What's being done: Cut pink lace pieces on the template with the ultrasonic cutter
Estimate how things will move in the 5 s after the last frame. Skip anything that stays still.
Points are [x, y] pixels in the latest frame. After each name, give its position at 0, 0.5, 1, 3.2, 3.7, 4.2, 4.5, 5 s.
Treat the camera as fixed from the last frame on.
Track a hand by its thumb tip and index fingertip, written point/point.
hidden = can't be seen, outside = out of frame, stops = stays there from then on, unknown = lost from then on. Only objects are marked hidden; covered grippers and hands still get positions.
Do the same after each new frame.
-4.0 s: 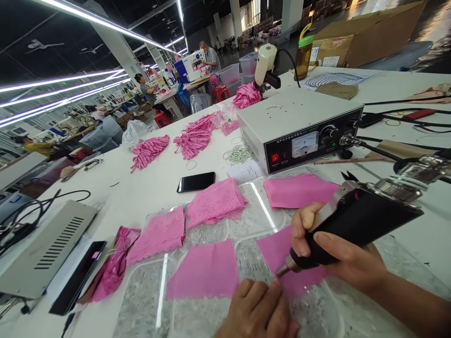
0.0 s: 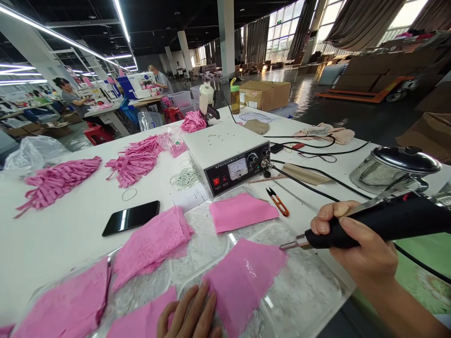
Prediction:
black ultrasonic cutter handpiece: [381, 223] [353, 222] [342, 222] hidden hidden hidden hidden hidden
lined pink lace panel: [243, 279] [243, 279] [243, 279] outside outside outside [43, 303] outside
lined pink lace panel: [141, 319] [141, 319] [141, 319] hidden hidden outside [13, 329] hidden
right hand: [339, 219]/[341, 218] [321, 217]/[320, 215] [313, 217]/[315, 217] unknown

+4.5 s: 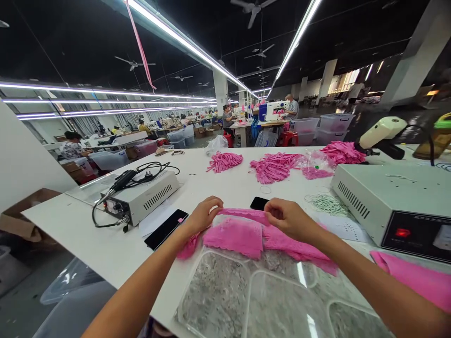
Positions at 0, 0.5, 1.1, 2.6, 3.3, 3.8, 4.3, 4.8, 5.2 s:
lined pink lace panel: [243, 214] [227, 231] hidden hidden hidden hidden hidden hidden hidden
sheer pink lace piece: hidden hidden [290, 233] [293, 308] stops
sheer pink lace piece: hidden hidden hidden [302, 234] [300, 231] [306, 234] [303, 237] [333, 232] [444, 321]
left hand: [226, 214]/[226, 210] [259, 251]/[257, 244] [279, 228]/[277, 221] [277, 250]/[276, 240] [274, 233]/[271, 237] [282, 229]/[278, 223] [280, 228]/[274, 220] [319, 234]/[308, 232] [346, 305]/[355, 308]
right hand: [264, 217]/[266, 222] [307, 246]/[303, 246] [313, 243]/[311, 246] [308, 247]/[304, 253] [295, 241]/[295, 236] [280, 234]/[280, 230] [293, 220]/[293, 219] [321, 207]/[322, 210] outside

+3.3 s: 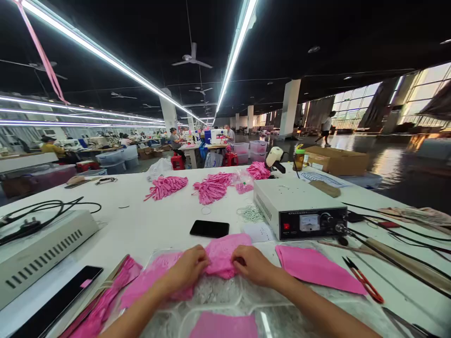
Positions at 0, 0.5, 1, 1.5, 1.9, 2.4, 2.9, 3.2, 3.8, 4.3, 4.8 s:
sheer pink lace piece: [224, 253] [224, 256] [224, 260] [244, 248] [305, 299] [338, 320] [369, 327] [392, 333] outside stops
plain pink fabric piece: hidden hidden hidden hidden hidden hidden hidden hidden [306, 259] [306, 259] [348, 324]
plain pink fabric piece: hidden hidden hidden hidden hidden hidden hidden hidden [307, 261] [307, 261] [351, 325]
sheer pink lace piece: hidden hidden hidden hidden [231, 266] [238, 278] stops
left hand: [211, 260]/[209, 267] [217, 254]/[215, 248] [216, 253]/[212, 245] [246, 249]/[239, 249] [266, 314]/[271, 313] [261, 308]/[266, 301] outside [302, 318]/[310, 324] [298, 263]/[295, 256] [302, 252]/[298, 248] [317, 336]/outside
right hand: [229, 262]/[231, 257] [215, 260]/[216, 256] [225, 242]/[226, 240] [240, 224]/[242, 227] [328, 290]/[334, 306] outside outside [386, 308]/[377, 307] [326, 272]/[321, 272] [322, 272]/[317, 269] outside

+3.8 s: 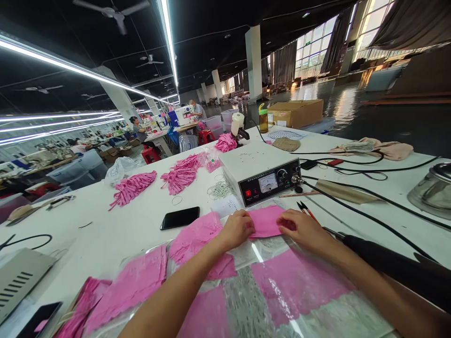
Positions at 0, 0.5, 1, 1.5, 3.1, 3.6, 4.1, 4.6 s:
plain pink fabric piece: [266, 221] [264, 221] [294, 267] [304, 273] [277, 267] [271, 266] [319, 284] [237, 275]
plain pink fabric piece: [266, 223] [264, 223] [294, 270] [303, 276] [308, 288] stops
left hand: [258, 227]/[257, 221] [259, 218]/[257, 214] [271, 286]/[273, 294] [275, 284]/[279, 296] [334, 280]/[334, 285] [328, 279]/[333, 295] [304, 264]/[308, 269] [217, 277]/[214, 282]
right hand: [281, 226]/[278, 227] [277, 229]/[274, 226] [328, 270]/[317, 271] [344, 280]/[336, 270] [356, 284]/[343, 278] [355, 280]/[342, 275] [362, 295]/[350, 292] [258, 292]/[258, 294]

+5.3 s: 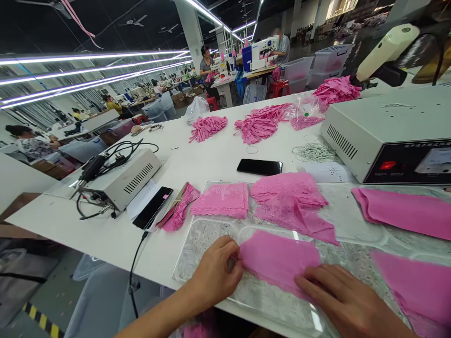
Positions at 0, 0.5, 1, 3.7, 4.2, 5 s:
plain pink fabric piece: [278, 261] [279, 262] [280, 264] [327, 232] stops
left hand: [233, 265]/[236, 267] [232, 261]/[242, 249] [236, 268]/[244, 270] [435, 304]/outside outside outside
right hand: [327, 288]/[299, 284] [321, 291]/[300, 286] [328, 288]/[308, 288] unknown

